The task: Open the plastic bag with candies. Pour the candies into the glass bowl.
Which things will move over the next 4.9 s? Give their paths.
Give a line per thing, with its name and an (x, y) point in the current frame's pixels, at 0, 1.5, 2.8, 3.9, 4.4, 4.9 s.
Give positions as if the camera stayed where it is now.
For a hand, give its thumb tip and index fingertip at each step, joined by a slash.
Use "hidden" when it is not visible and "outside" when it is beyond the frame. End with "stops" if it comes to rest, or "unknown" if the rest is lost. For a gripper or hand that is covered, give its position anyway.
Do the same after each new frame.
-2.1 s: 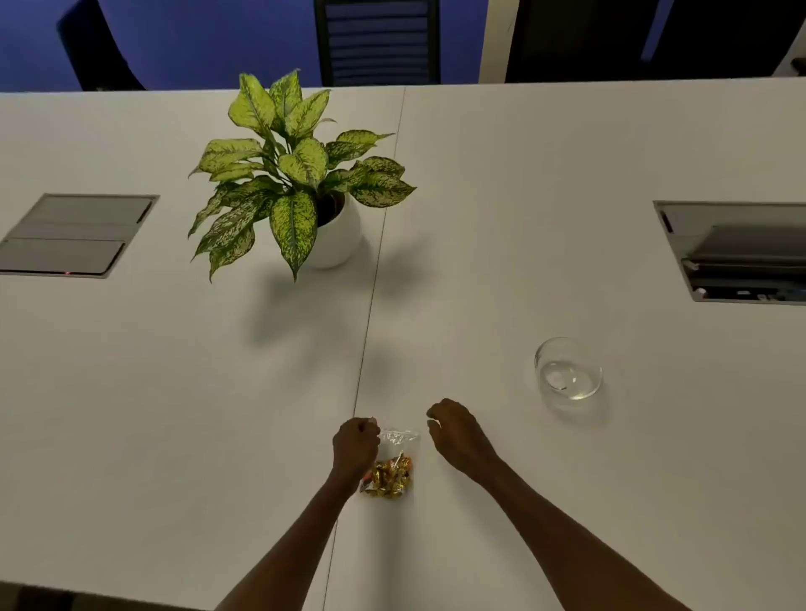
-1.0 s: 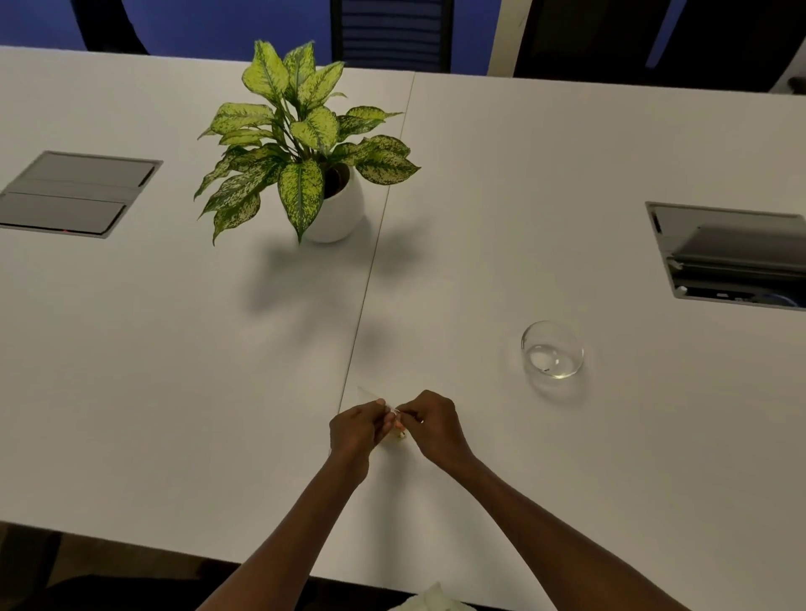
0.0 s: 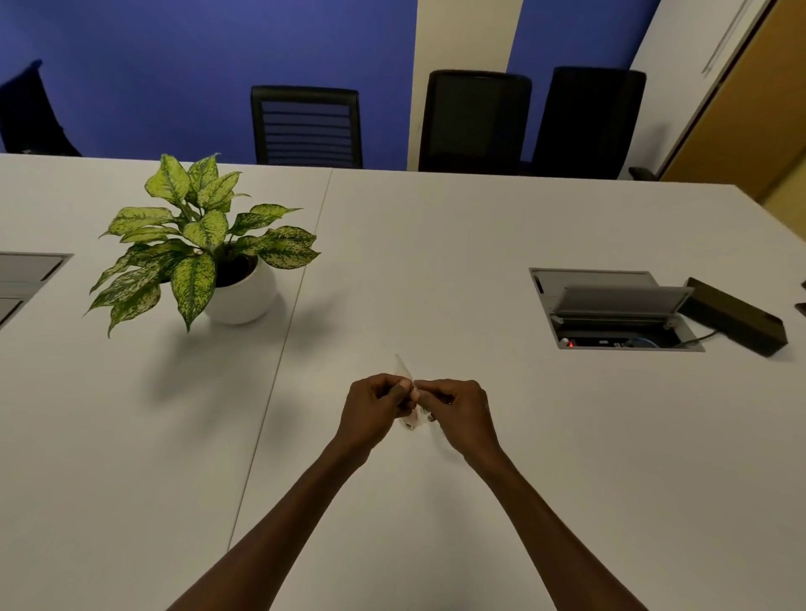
clear plastic zip bag: (411, 399) (426, 382) (421, 395) (430, 429) (442, 425) (446, 420)
bunch of wrapped candies: (411, 420) (421, 406) (414, 425) (415, 444) (429, 434) (441, 423)
left hand: (405, 383)/(415, 390) (415, 371)/(421, 372) (390, 376)/(395, 388) (411, 418)/(418, 415) (423, 416)/(425, 415) (430, 410)/(430, 412)
right hand: (418, 392)/(413, 384) (438, 369)/(436, 378) (424, 393)/(427, 410) (465, 427)/(462, 422) (471, 430)/(467, 428) (474, 434)/(467, 431)

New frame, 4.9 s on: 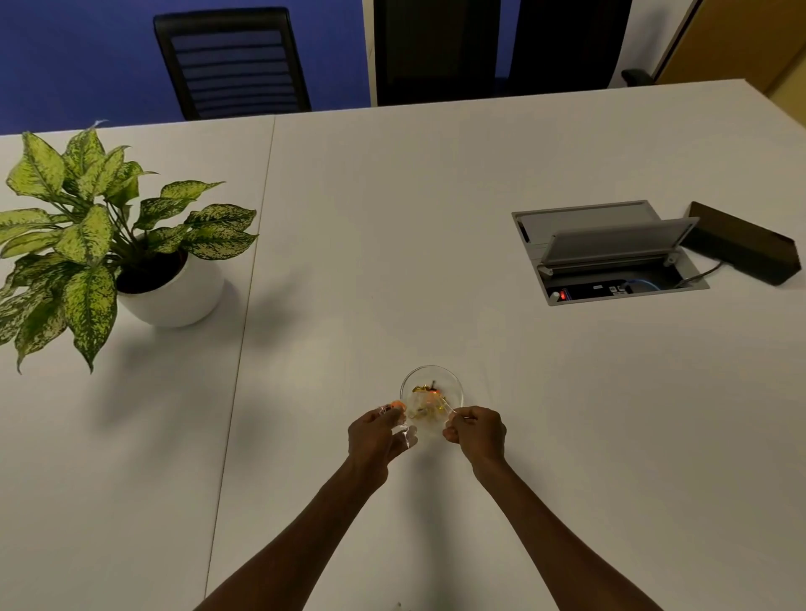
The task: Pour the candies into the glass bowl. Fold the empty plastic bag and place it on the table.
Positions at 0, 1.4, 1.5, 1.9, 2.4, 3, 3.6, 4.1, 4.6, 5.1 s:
clear plastic zip bag: (426, 416) (425, 415) (423, 414) (417, 399) (403, 376) (401, 360) (393, 366) (366, 387) (305, 433) (284, 488)
left hand: (405, 410)/(406, 411) (396, 402)/(402, 407) (394, 408)/(398, 411) (377, 406)/(386, 404) (410, 423)/(401, 411) (370, 397)/(377, 388) (346, 384)/(358, 373) (317, 396)/(325, 387) (257, 438)/(257, 434) (241, 481)/(241, 479)
right hand: (459, 424)/(451, 422) (461, 426)/(453, 419) (459, 421)/(455, 414) (456, 397)/(459, 389) (431, 392)/(437, 385) (406, 401)/(423, 363) (399, 432)/(401, 370) (390, 390)/(384, 395) (321, 442)/(321, 428) (302, 484)/(305, 469)

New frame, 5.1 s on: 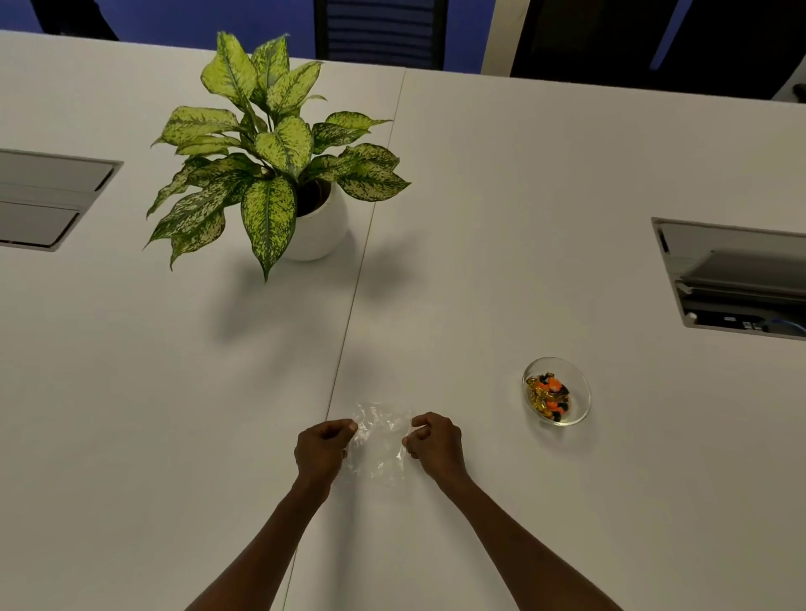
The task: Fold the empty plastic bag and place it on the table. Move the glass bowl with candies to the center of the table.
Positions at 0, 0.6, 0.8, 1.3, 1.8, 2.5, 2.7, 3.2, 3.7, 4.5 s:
clear plastic zip bag: (378, 442) (373, 455) (370, 457) (366, 456) (351, 453) (351, 453) (351, 453) (351, 453) (351, 453) hidden
bunch of wrapped candies: (548, 396) (548, 396) (548, 396) (548, 396) (548, 396) (548, 396) (548, 396) (548, 397) (528, 336) (494, 266)
small glass bowl: (557, 391) (557, 391) (557, 391) (557, 391) (557, 391) (557, 391) (557, 391) (558, 390) (536, 326) (499, 256)
left hand: (354, 425)/(353, 423) (346, 467)/(356, 433) (339, 478)/(348, 439) (338, 473)/(343, 435) (411, 448)/(416, 421) (517, 405)/(522, 399) (528, 394)/(528, 393) (529, 391)/(533, 393) (510, 329)/(519, 328) (474, 258)/(485, 254)
right hand: (412, 444)/(414, 430) (385, 483)/(390, 428) (386, 489)/(392, 432) (382, 489)/(390, 434) (472, 458)/(477, 427) (611, 426)/(608, 423) (604, 407)/(604, 411) (588, 408)/(605, 424) (566, 338)/(576, 358) (525, 260)/(531, 277)

